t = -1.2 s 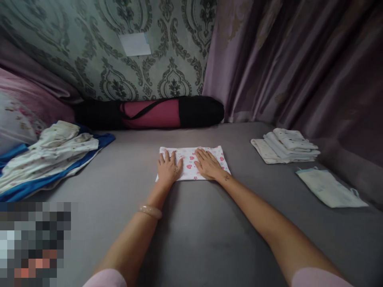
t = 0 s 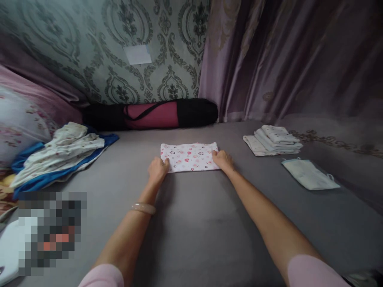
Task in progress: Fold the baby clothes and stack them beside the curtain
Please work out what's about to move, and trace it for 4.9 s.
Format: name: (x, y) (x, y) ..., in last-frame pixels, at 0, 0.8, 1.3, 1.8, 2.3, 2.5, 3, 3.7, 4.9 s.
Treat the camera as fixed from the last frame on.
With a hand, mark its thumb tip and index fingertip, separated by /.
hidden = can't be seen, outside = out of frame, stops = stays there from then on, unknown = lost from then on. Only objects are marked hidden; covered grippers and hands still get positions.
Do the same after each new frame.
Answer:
white baby garment with pink print: (190, 157) (194, 177) (195, 178) (195, 179) (193, 179) (193, 179) (192, 180) (197, 178) (197, 178)
left hand: (166, 159)/(161, 162) (164, 178)/(160, 188) (182, 178)/(180, 168) (189, 177)/(185, 166) (189, 178)/(184, 166) (184, 178)/(177, 167) (164, 176)/(163, 169) (145, 175)/(149, 170) (173, 186)/(171, 172)
right hand: (214, 152)/(218, 156) (223, 168)/(224, 166) (223, 162)/(223, 162) (220, 164)/(218, 162) (203, 175)/(201, 164) (206, 175)/(206, 164) (211, 170)/(213, 160) (158, 171)/(161, 160) (174, 175)/(176, 164)

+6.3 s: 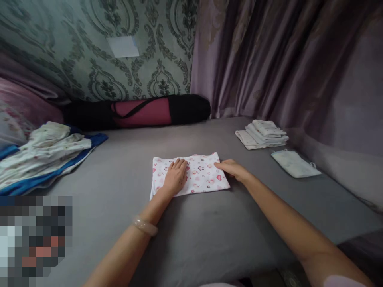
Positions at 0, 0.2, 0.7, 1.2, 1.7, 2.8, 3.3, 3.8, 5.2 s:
white baby garment with pink print: (190, 175) (190, 173) (186, 171) (171, 175) (168, 177) (170, 174) (171, 175) (169, 176) (175, 157)
left hand: (185, 170)/(188, 163) (187, 169)/(187, 162) (189, 171)/(188, 162) (154, 175)/(156, 174) (152, 178)/(154, 187) (148, 185)/(149, 181) (148, 178)/(149, 178) unknown
right hand: (214, 165)/(217, 169) (213, 167)/(213, 167) (193, 157)/(191, 153) (157, 167)/(161, 164) (163, 159)/(163, 159) (153, 177)/(155, 162) (158, 187)/(158, 170) (173, 184)/(174, 169) (207, 155)/(204, 153)

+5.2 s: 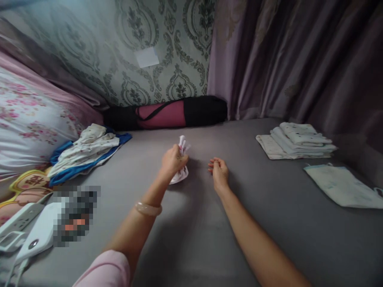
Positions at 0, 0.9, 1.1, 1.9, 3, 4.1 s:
white baby garment with pink print: (181, 162) (184, 168) (187, 170) (182, 170) (372, 185) (352, 185)
left hand: (185, 157)/(180, 152) (203, 159)/(201, 153) (191, 157)/(189, 150) (171, 165)/(169, 166) (173, 167)/(171, 168) unknown
right hand: (216, 162)/(213, 159) (214, 162)/(212, 160) (214, 162)/(212, 160) (188, 161)/(195, 163) outside/(373, 164) (361, 172)/(370, 169)

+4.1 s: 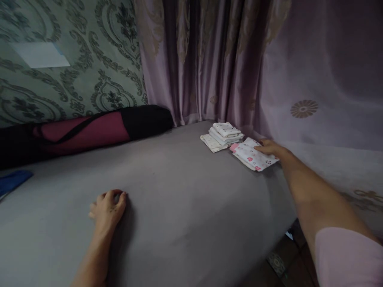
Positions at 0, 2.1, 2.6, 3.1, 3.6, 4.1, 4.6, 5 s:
white baby garment with pink print: (254, 155) hidden hidden hidden (210, 205) stops
cream long-sleeved baby shirt: outside outside outside outside (87, 150) (113, 171) (134, 185) (158, 186)

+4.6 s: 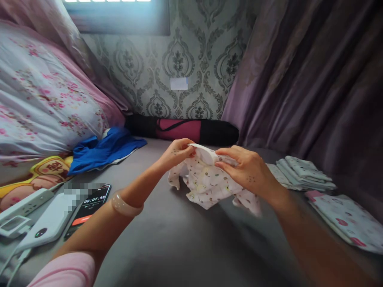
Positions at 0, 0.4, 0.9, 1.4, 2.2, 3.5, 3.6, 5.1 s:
cream long-sleeved baby shirt: (209, 177) (227, 188) (252, 193) (239, 196) (241, 199) (233, 197) (233, 196) (215, 155)
left hand: (197, 149)/(198, 149) (207, 171)/(205, 162) (210, 180)/(209, 179) (203, 172)/(204, 168) (204, 175)/(203, 170) (199, 166)/(198, 169) (198, 165)/(197, 167) (199, 124)/(196, 128)
right hand: (218, 162)/(214, 155) (231, 164)/(229, 162) (254, 154)/(259, 153) (254, 165)/(255, 168) (257, 168)/(255, 169) (251, 168)/(249, 171) (252, 166)/(250, 168) (247, 131)/(242, 133)

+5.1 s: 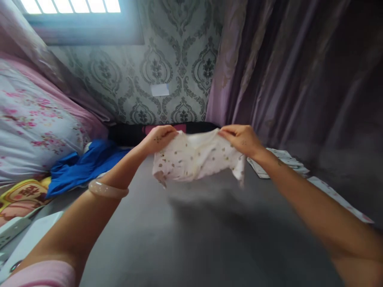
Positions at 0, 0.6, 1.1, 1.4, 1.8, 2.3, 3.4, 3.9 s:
cream long-sleeved baby shirt: (197, 156) (200, 162) (191, 229) (191, 223) (191, 207) (193, 195) (193, 190) (193, 192)
left hand: (176, 130)/(175, 133) (166, 145)/(169, 140) (158, 166)/(160, 167) (173, 176)/(172, 179) (176, 172)/(174, 174) (179, 165)/(177, 166) (215, 176)/(215, 170) (220, 181)/(216, 170)
right hand: (220, 132)/(218, 133) (232, 147)/(230, 143) (226, 169)/(223, 172) (212, 178)/(211, 181) (207, 173)/(209, 175) (207, 166)/(209, 167) (248, 178)/(251, 179) (255, 181)/(256, 181)

